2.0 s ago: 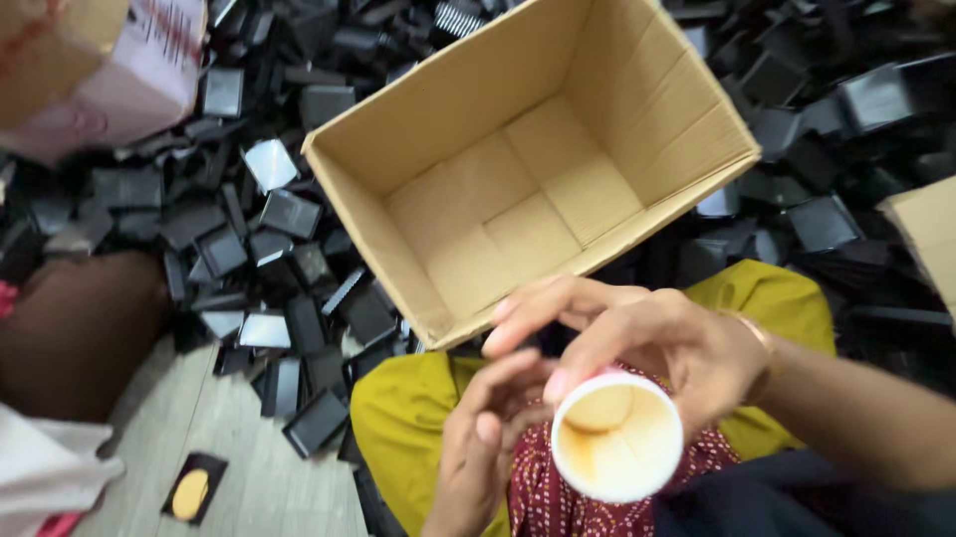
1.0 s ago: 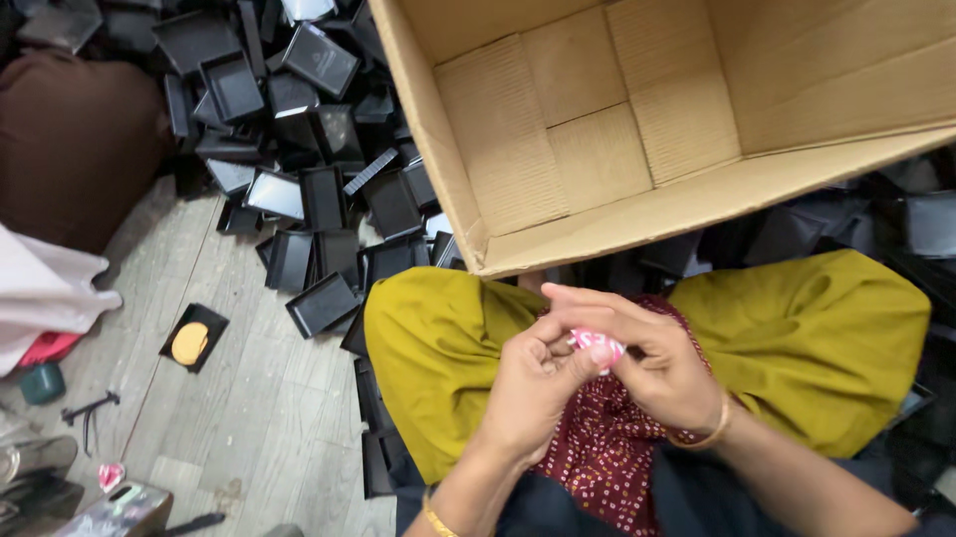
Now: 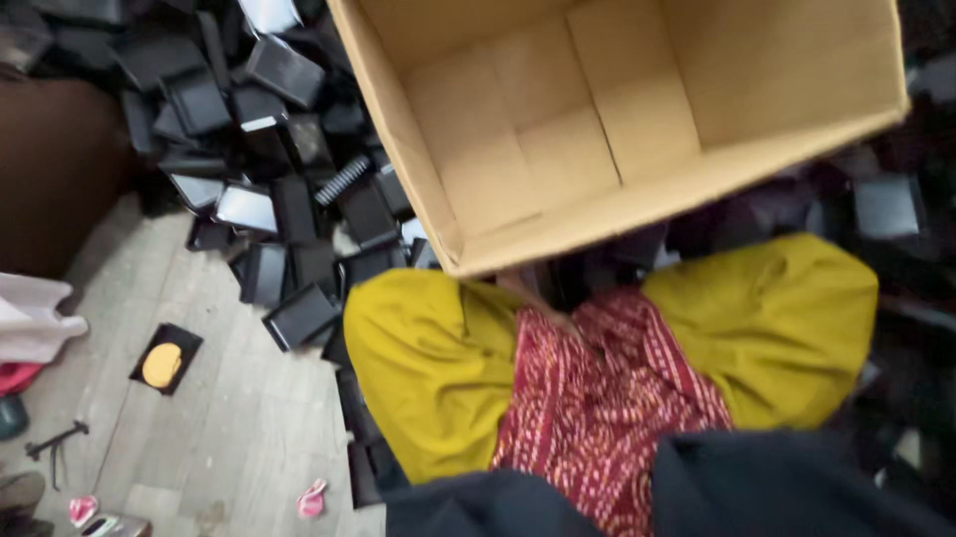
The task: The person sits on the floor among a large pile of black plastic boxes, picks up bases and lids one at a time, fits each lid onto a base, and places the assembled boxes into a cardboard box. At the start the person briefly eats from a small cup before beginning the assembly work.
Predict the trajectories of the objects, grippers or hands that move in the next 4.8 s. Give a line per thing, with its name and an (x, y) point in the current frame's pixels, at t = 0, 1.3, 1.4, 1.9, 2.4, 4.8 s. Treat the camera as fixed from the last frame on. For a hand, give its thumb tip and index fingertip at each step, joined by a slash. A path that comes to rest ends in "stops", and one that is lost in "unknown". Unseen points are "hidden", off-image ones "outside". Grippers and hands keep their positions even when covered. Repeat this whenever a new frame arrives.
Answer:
open brown cardboard box: (597, 112) (597, 112) (597, 112) (596, 105) outside outside
left hand: (109, 301)/outside (232, 224)/(79, 185) (289, 195)/(172, 146) (420, 212)/(380, 133) outside outside

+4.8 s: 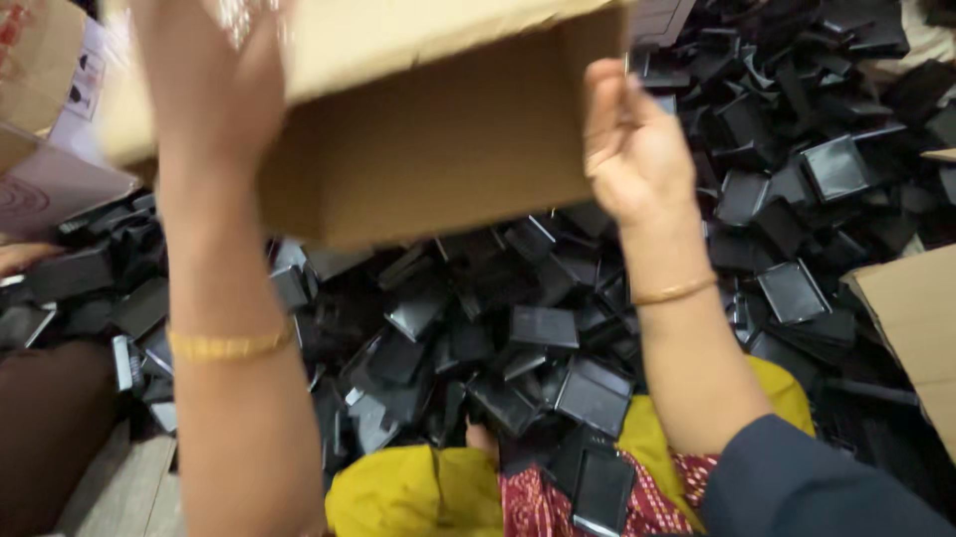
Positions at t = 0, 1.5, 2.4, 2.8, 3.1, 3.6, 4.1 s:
open brown cardboard box: (396, 112) (458, 107) (440, 247) stops
left hand: (240, 58)/outside (344, 219)/(300, 160) (381, 395)/(362, 370) (346, 535)/outside (364, 485)/(324, 483) (378, 362)/(351, 331) (472, 361)/(454, 336)
right hand: (631, 89)/(617, 79) (652, 127)/(675, 43) (647, 439)/(642, 410) (569, 489)/(541, 445) (527, 444)/(504, 412) (564, 403)/(559, 385) (582, 400)/(589, 353)

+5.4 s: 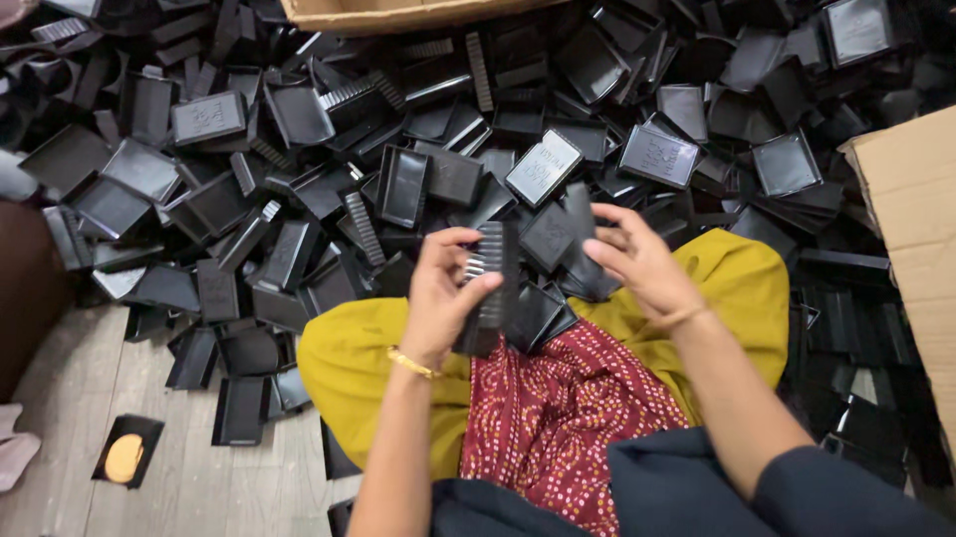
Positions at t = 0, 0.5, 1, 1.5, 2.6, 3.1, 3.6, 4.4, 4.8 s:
black ribbed plastic box base: (484, 286) (482, 304) (478, 312) (482, 301) (490, 332) hidden hidden hidden hidden
black plastic box lid: (581, 231) (500, 301) (495, 309) (513, 283) (493, 350) hidden hidden hidden hidden
black ribbed plastic box base: hidden hidden hidden hidden hidden (403, 191) (461, 311) (501, 322) (492, 318)
black plastic box lid: hidden hidden hidden hidden hidden hidden (496, 288) (504, 345) (493, 338)
left hand: (504, 279)/(480, 244) (455, 272)/(464, 246) (458, 281)/(471, 245) (450, 264)/(483, 242) (429, 297)/(456, 308) (453, 199)/(435, 182) (436, 275)/(453, 247) (449, 271)/(473, 282) (430, 278)/(455, 295)
right hand: (586, 256)/(591, 216) (522, 335)/(512, 282) (508, 333)/(508, 280) (521, 312)/(528, 258) (508, 359)/(518, 333) (505, 247)/(483, 212) (521, 294)/(521, 267) (518, 334)/(504, 320) (520, 342)/(531, 323)

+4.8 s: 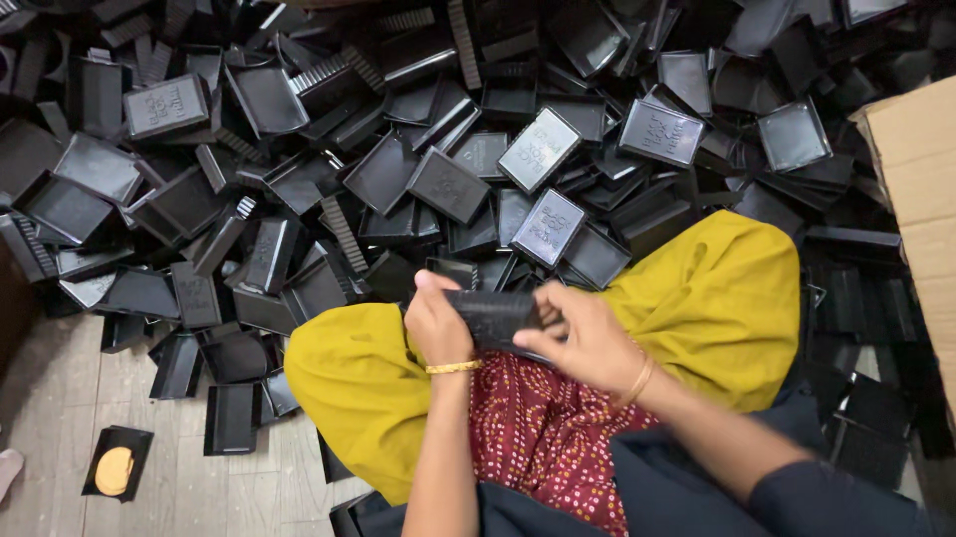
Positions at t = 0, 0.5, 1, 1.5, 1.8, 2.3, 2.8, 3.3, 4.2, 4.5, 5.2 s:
black ribbed plastic box base: (448, 186) (461, 188) (474, 295) (491, 298) (478, 295) (469, 302) hidden hidden hidden hidden hidden
black plastic box lid: (595, 255) (595, 255) (587, 258) (525, 277) (509, 285) (496, 320) hidden hidden hidden hidden hidden
black ribbed plastic box base: (382, 173) (382, 173) (382, 173) (382, 173) (382, 173) (382, 173) (384, 166) (406, 269) (490, 295) (477, 300) hidden
black embossed plastic box lid: (538, 149) (538, 149) (538, 149) (538, 149) (538, 149) (538, 149) (538, 149) (572, 129) (506, 291) (484, 317) hidden
black embossed plastic box lid: (481, 154) (481, 154) (481, 154) (481, 154) (481, 154) (481, 154) (481, 154) (481, 154) (481, 154) (481, 154) (481, 180)
left hand: (423, 271)/(450, 286) (441, 180)/(425, 159) (430, 264)/(463, 248) (450, 258)/(478, 243) (452, 253)/(478, 235) (409, 255)/(448, 277) (406, 157)/(376, 114) (409, 254)/(380, 219) (454, 257)/(479, 240) (439, 258)/(436, 287) (445, 292)/(419, 268)
right hand: (521, 333)/(531, 312) (566, 207)/(553, 189) (585, 284)/(596, 212) (517, 315)/(535, 259) (508, 325)/(512, 271) (516, 336)/(520, 302) (517, 169)/(489, 128) (590, 186)/(549, 145) (507, 316)/(497, 265) (501, 322)/(503, 295) (497, 193)/(475, 152)

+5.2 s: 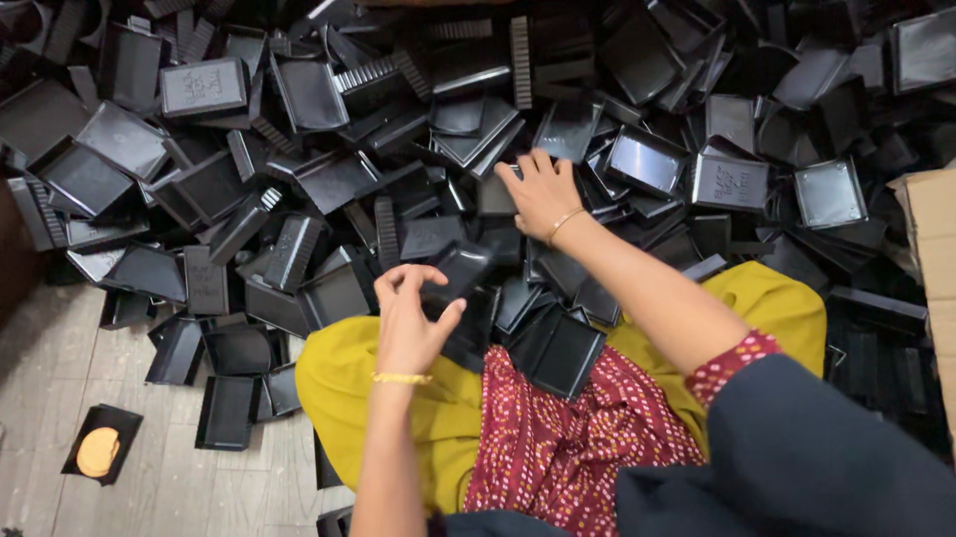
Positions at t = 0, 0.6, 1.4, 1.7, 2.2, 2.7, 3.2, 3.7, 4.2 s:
black ribbed plastic box base: (457, 274) (489, 308) (504, 325) (520, 336) (533, 35) hidden hidden hidden hidden
black embossed plastic box lid: (505, 194) (521, 296) (522, 314) (520, 361) (537, 40) hidden hidden hidden hidden
black ribbed plastic box base: hidden hidden hidden hidden hidden (485, 286) (523, 319) (535, 345) (496, 305)
black embossed plastic box lid: (563, 268) (563, 268) (563, 268) (563, 268) (563, 268) (589, 264) (569, 300) (552, 336) (494, 329)
left hand: (460, 306)/(437, 280) (447, 275)/(475, 243) (475, 290)/(506, 258) (479, 282)/(499, 294) (490, 259)/(477, 235) (434, 276)/(440, 251) (491, 278)/(527, 259) (516, 293)/(550, 289) (424, 264)/(448, 277)
right hand: (521, 210)/(505, 167) (534, 327)/(534, 279) (526, 356)/(530, 303) (532, 350)/(516, 326) (568, 150)/(562, 114) (525, 286)/(535, 220) (557, 309)/(574, 240) (540, 327)/(545, 268) (516, 332)/(518, 296)

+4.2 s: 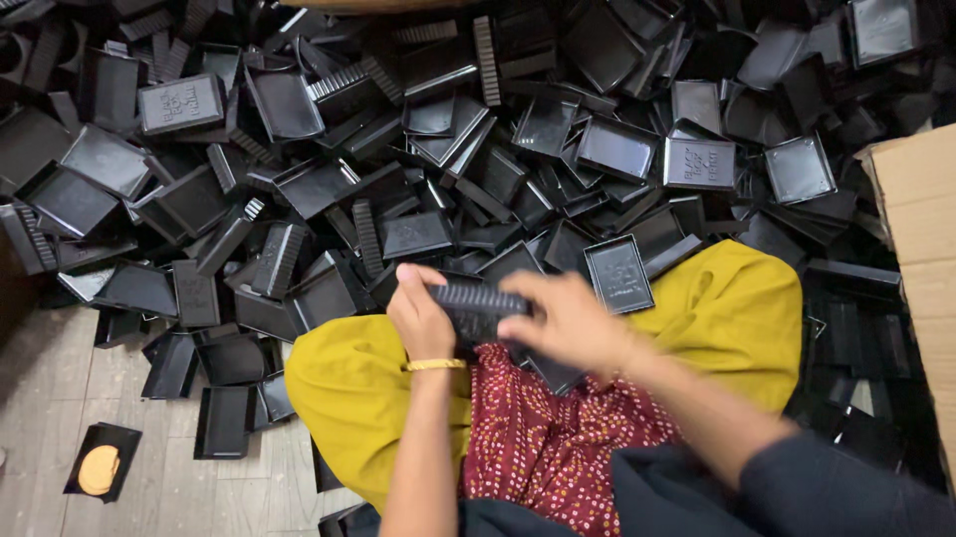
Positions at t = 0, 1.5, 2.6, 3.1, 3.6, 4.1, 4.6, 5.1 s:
black ribbed plastic box base: hidden hidden (456, 277) (486, 314) (506, 318) (478, 294) hidden hidden
black plastic box lid: hidden hidden (521, 264) (517, 303) (524, 317) (481, 315) hidden hidden
left hand: (408, 263)/(434, 275) (441, 270)/(475, 248) (447, 275)/(439, 249) (445, 272)/(479, 254) (458, 272)/(494, 270) (408, 256)/(428, 262) (412, 232)/(368, 198) (476, 266)/(452, 225)
right hand: (502, 323)/(502, 288) (521, 349)/(524, 295) (527, 244)/(512, 234) (516, 327)/(517, 269) (523, 334)/(511, 308) (496, 317)/(509, 290) (484, 251)/(468, 234) (556, 242)/(578, 232)

